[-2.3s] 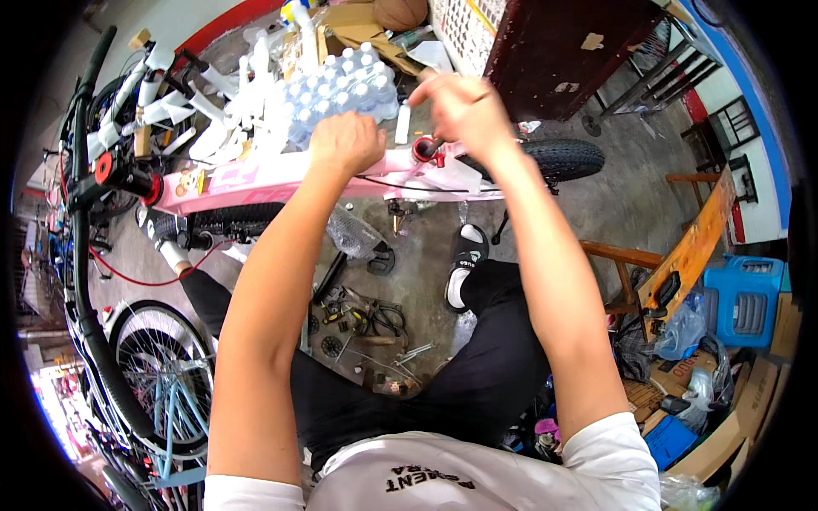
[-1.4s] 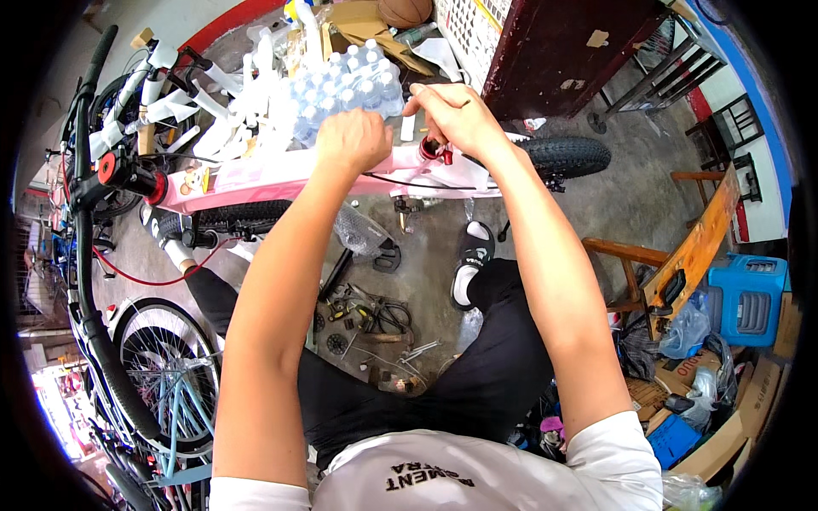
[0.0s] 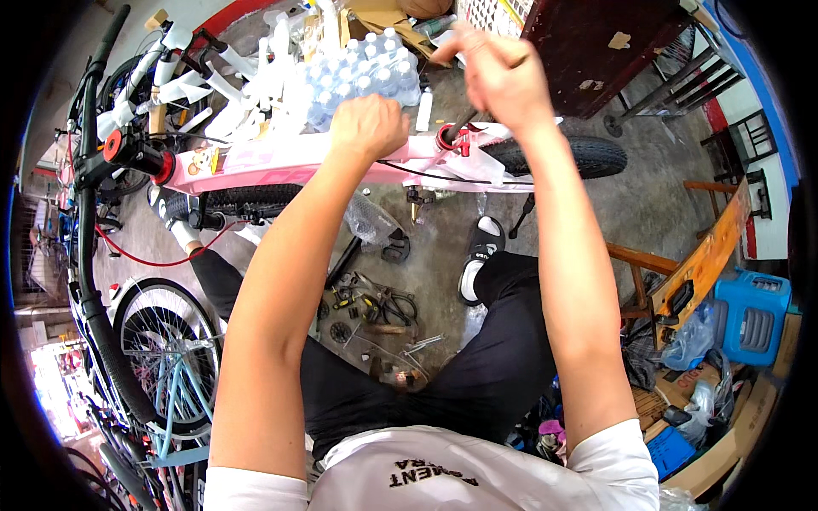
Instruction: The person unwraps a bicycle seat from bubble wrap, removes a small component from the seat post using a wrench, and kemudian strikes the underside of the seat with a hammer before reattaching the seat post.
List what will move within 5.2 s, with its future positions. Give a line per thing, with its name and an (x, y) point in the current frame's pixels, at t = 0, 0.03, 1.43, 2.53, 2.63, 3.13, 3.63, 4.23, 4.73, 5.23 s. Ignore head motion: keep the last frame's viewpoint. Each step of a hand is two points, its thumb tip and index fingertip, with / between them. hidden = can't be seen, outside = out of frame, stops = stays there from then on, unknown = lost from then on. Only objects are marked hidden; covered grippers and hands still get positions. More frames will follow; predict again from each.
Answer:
long round metal file: (481, 105) (486, 107) (485, 103) (483, 99) (495, 94) (488, 100) (476, 97) (460, 109) (470, 104) (471, 114)
right hand: (461, 31)/(443, 63) (472, 20)/(449, 54) (477, 28)/(456, 61) (489, 13)/(453, 51) (523, 6)/(479, 42) (493, 24)/(459, 57) (483, 24)/(456, 61) (466, 20)/(440, 71) (489, 9)/(443, 57) (494, 16)/(450, 67)

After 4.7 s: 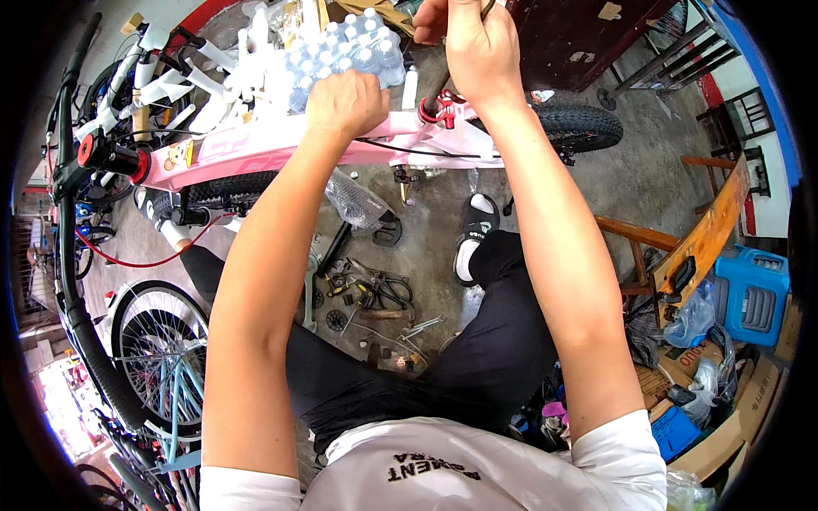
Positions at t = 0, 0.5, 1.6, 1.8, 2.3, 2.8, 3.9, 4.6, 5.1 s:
long round metal file: (449, 74) (451, 85) (436, 103) (487, 85) (495, 82) (465, 92) (468, 99) (491, 81) (491, 79)
right hand: outside/(417, 29) outside/(425, 38) (410, 58)/(408, 89) (488, 1)/(458, 34) outside/(478, 16) (477, 1)/(426, 48) outside/(440, 45) outside/(508, 10) outside/(506, 12)

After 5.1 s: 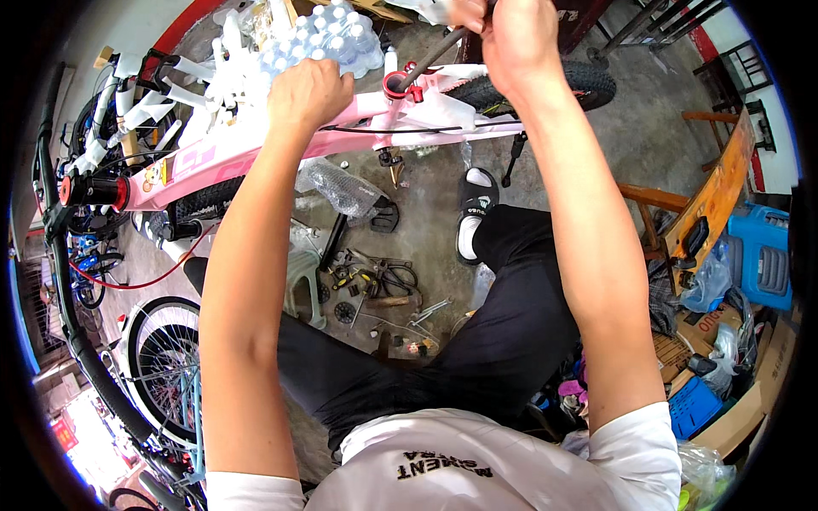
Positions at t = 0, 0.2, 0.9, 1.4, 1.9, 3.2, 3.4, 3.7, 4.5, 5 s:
long round metal file: (442, 47) (412, 71) (433, 53) (405, 79) (391, 73) (392, 71) (442, 36) (394, 67) (389, 77) (401, 75)
left hand: (343, 75)/(324, 84) (346, 75)/(325, 82) (344, 72)/(326, 80) (346, 73)/(326, 81) (343, 74)/(322, 84) (347, 70)/(326, 79) (353, 74)/(333, 83) (355, 76)/(338, 89) stops
right hand: outside outside/(384, 24) outside outside/(380, 43) outside/(345, 37) outside/(352, 28) outside outside/(381, 8) outside/(377, 30) outside/(381, 35)

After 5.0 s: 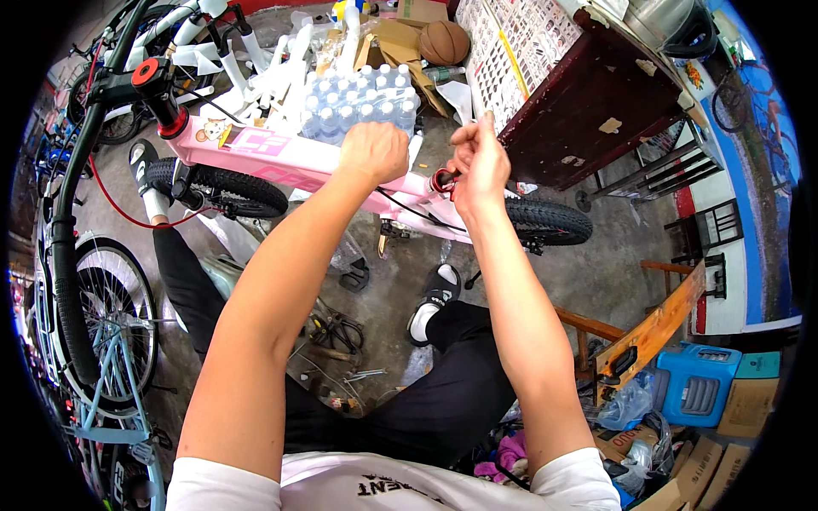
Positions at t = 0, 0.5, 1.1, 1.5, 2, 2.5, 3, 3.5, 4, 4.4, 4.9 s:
long round metal file: (451, 176) (451, 177) (466, 179) (460, 178) (473, 177) (461, 166) (461, 172) (441, 184) (549, 198) (453, 252) (380, 317)
left hand: (405, 149)/(386, 154) (400, 148)/(383, 150) (402, 147)/(383, 150) (397, 148)/(379, 152) (400, 147)/(380, 149) (400, 146)/(381, 149) (402, 147)/(382, 147) (402, 147)/(382, 148) (404, 147)/(385, 147) (433, 233)/(439, 228) (383, 322)/(372, 325)
right hand: (491, 112)/(453, 139) (483, 108)/(448, 140) (516, 99)/(470, 136) (495, 102)/(453, 135) (549, 77)/(479, 109) (509, 92)/(465, 112) (521, 80)/(475, 96) (466, 132)/(439, 165) (749, 204)/(694, 203) (549, 157)/(511, 192) (507, 175)/(506, 186)

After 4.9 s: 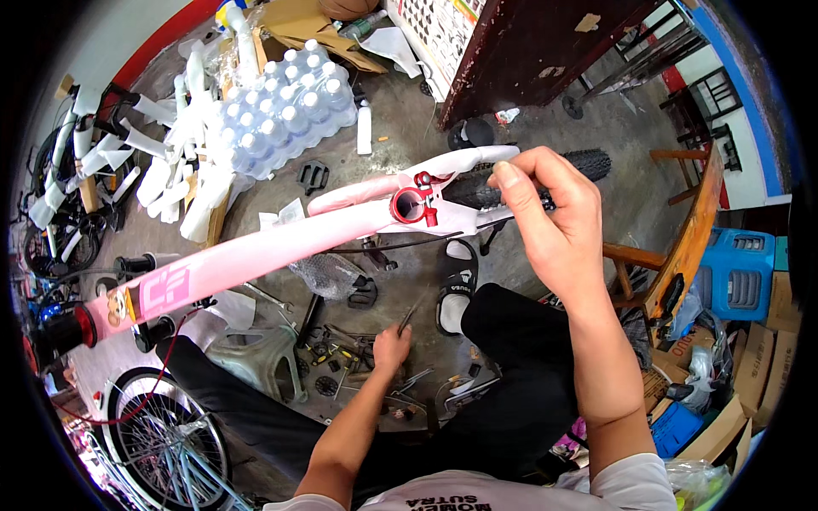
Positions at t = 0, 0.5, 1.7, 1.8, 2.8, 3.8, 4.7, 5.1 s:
long round metal file: (405, 321) hidden hidden hidden hidden hidden (430, 348) (430, 348)
left hand: (410, 326)/(400, 331) (408, 316)/(403, 324) (421, 171)/(425, 178) (423, 170)/(428, 176) (432, 156)/(437, 153) (430, 159)/(440, 152) (404, 136)/(403, 111) (323, 334)/(311, 319)
right hand: (502, 171)/(503, 180) (498, 203)/(501, 199) (452, 174)/(442, 196) (454, 170)/(443, 193) (410, 229)/(421, 235) (425, 211)/(419, 232) (455, 161)/(456, 172) (487, 139)/(469, 164)

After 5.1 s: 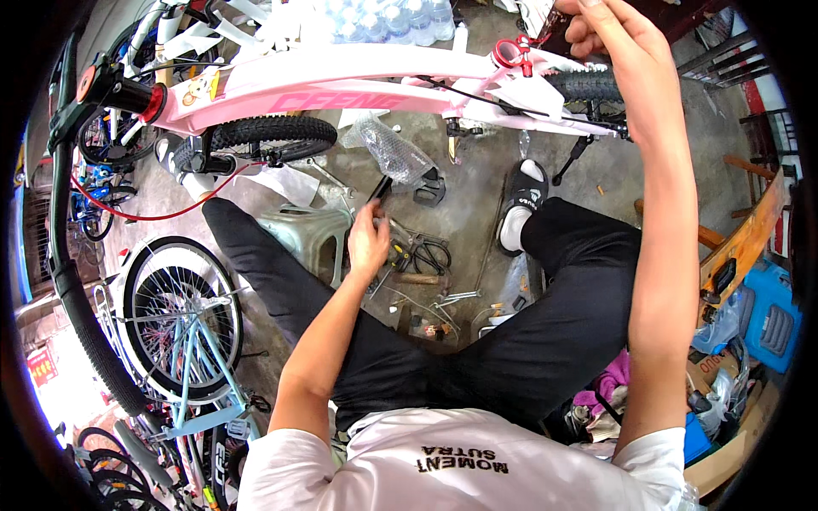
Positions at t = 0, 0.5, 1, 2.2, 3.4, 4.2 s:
small yellow cardboard box: hidden hidden (455, 180) (467, 167) (346, 169) (367, 159)
left hand: (384, 216)/(376, 198) (465, 166)/(436, 144) (445, 163)/(444, 158) (417, 138)/(423, 125) (347, 189)/(337, 187) (385, 207)/(370, 200)
right hand: outside/(563, 21) (534, 27)/(538, 39) (529, 29)/(532, 43) (499, 153)/(486, 126) (505, 106)/(512, 97) (514, 109)/(520, 91)

